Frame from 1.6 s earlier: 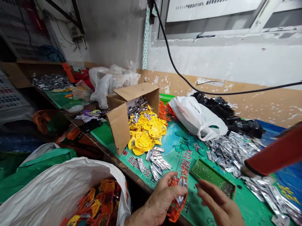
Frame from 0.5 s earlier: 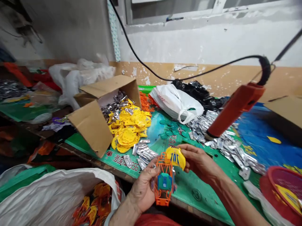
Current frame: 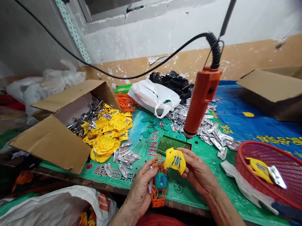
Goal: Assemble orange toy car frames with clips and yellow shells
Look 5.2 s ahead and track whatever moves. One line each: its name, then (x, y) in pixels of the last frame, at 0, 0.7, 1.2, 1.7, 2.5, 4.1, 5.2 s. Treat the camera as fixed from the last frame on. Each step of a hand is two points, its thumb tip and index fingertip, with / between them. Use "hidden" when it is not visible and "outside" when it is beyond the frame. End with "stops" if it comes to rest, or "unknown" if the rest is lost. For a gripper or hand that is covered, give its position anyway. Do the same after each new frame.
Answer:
orange toy car frame with teal center: (159, 182) (164, 169) (161, 176) (159, 180) (158, 185) (159, 224) hidden
yellow car shell with blue stripes: (175, 160) (177, 171) (182, 186) (178, 189) (180, 197) (169, 190) (165, 186)
left hand: (159, 168)/(157, 159) (168, 188)/(181, 173) (166, 195)/(181, 184) (162, 198)/(178, 186) (165, 208)/(181, 198) (163, 181)/(170, 189) unknown
right hand: (181, 154)/(175, 152) (169, 188)/(171, 156) (176, 218)/(177, 167) (170, 218)/(173, 169) outside/(174, 173) (170, 185)/(173, 187) (166, 185)/(170, 185)

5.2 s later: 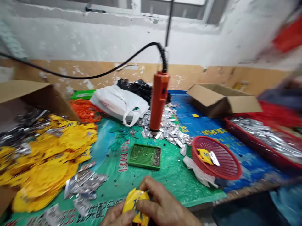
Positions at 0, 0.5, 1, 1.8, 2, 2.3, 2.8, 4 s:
orange toy car frame with teal center: hidden hidden (142, 220) outside outside outside stops
yellow car shell with blue stripes: (136, 206) (144, 192) (141, 187) (128, 191) (130, 190) stops
orange electric screwdriver: (159, 102) (159, 102) (159, 102) (151, 114) (152, 120) (152, 123) stops
right hand: (137, 205)/(142, 202) (141, 202)/(145, 179) (140, 201)/(139, 184) (138, 121)/(145, 116) (140, 127)/(145, 124) (140, 129)/(144, 127) stops

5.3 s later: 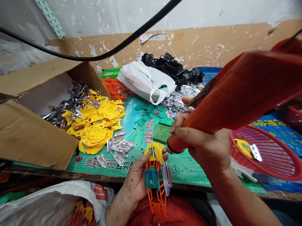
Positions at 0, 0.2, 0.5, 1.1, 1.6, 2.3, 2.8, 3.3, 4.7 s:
orange toy car frame with teal center: (156, 183) (156, 182) (157, 184) (159, 187) (158, 187) (157, 186) (157, 186) (160, 184) (163, 191)
yellow car shell with blue stripes: (154, 152) (155, 152) (156, 153) (158, 155) (158, 155) (158, 155) (158, 155) (159, 154) (163, 162)
orange electric screwdriver: (236, 97) (236, 98) (236, 102) (245, 105) (258, 107) (264, 104) (255, 106) (253, 108) (223, 116)
left hand: (152, 153)/(161, 149) (153, 154)/(161, 152) (155, 156)/(160, 152) (156, 157)/(161, 156) (157, 158)/(160, 157) (157, 158)/(158, 157) (157, 158)/(158, 157) (158, 157)/(160, 156) (166, 162)/(169, 166)
right hand: (175, 128)/(183, 114) (176, 130)/(186, 108) (176, 136)/(184, 136) (180, 138)/(192, 116) (182, 139)/(198, 137) (185, 137)/(200, 141) (183, 137)/(198, 141) (183, 135)/(195, 135) (177, 138)/(182, 124)

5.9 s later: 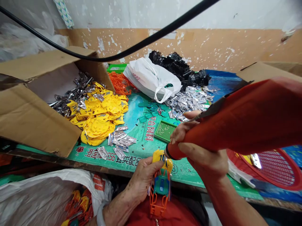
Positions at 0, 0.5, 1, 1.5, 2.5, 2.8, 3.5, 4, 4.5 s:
orange toy car frame with teal center: (160, 188) (160, 186) (158, 182) (159, 181) (158, 177) stops
yellow car shell with blue stripes: (162, 160) (163, 160) (160, 156) (161, 156) (156, 152) stops
orange electric screwdriver: (241, 122) (245, 91) (192, 99) (190, 100) (227, 119) (223, 119) (225, 122) (225, 123) (226, 126)
left hand: (166, 160)/(167, 164) (166, 160)/(169, 165) (163, 157)/(166, 160) (164, 157)/(165, 160) (161, 154)/(162, 154) (160, 154)/(160, 155) stops
right hand: (175, 142)/(184, 119) (196, 109)/(208, 92) (173, 105)/(178, 98) (172, 106)/(177, 103) (191, 134)/(201, 105) (185, 136)/(194, 119) (181, 143)/(187, 115) (181, 142)/(186, 127) (184, 143)/(188, 128)

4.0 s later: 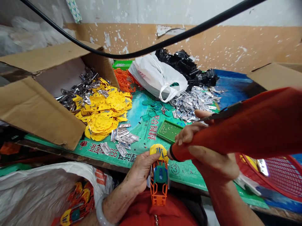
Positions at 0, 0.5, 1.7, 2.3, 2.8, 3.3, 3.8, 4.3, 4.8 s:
yellow car shell with blue stripes: (159, 153) (158, 152) (160, 153) (160, 155) (164, 158) (164, 154) stops
orange electric screwdriver: (241, 127) (241, 130) (241, 146) (206, 99) (203, 100) (200, 100) (222, 92) (231, 125) (220, 121)
left hand: (164, 154)/(163, 154) (163, 153)/(162, 155) (164, 153)/(166, 158) (164, 156)/(166, 159) (168, 159)/(170, 162) (164, 155)/(168, 159) (161, 153)/(165, 156) (161, 154)/(165, 156) (161, 154)/(164, 158)
right hand: (188, 144)/(194, 128) (191, 145)/(196, 130) (210, 153)/(214, 122) (184, 104)/(193, 96) (182, 105)/(186, 104) (179, 106)/(183, 105) (193, 100)/(199, 96) (203, 136)/(212, 101) (191, 133)/(199, 104)

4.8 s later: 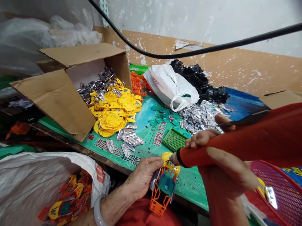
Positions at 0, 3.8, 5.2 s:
orange toy car frame with teal center: (165, 186) (162, 209) (45, 190)
yellow car shell with blue stripes: (170, 163) (173, 177) (73, 167)
orange electric screwdriver: (245, 139) (233, 109) (233, 109)
left hand: (167, 161)/(169, 166) (162, 173)/(168, 176) (57, 192)/(61, 168)
right hand: (208, 146)/(219, 120) (215, 184)/(208, 168) (163, 161)/(161, 157)

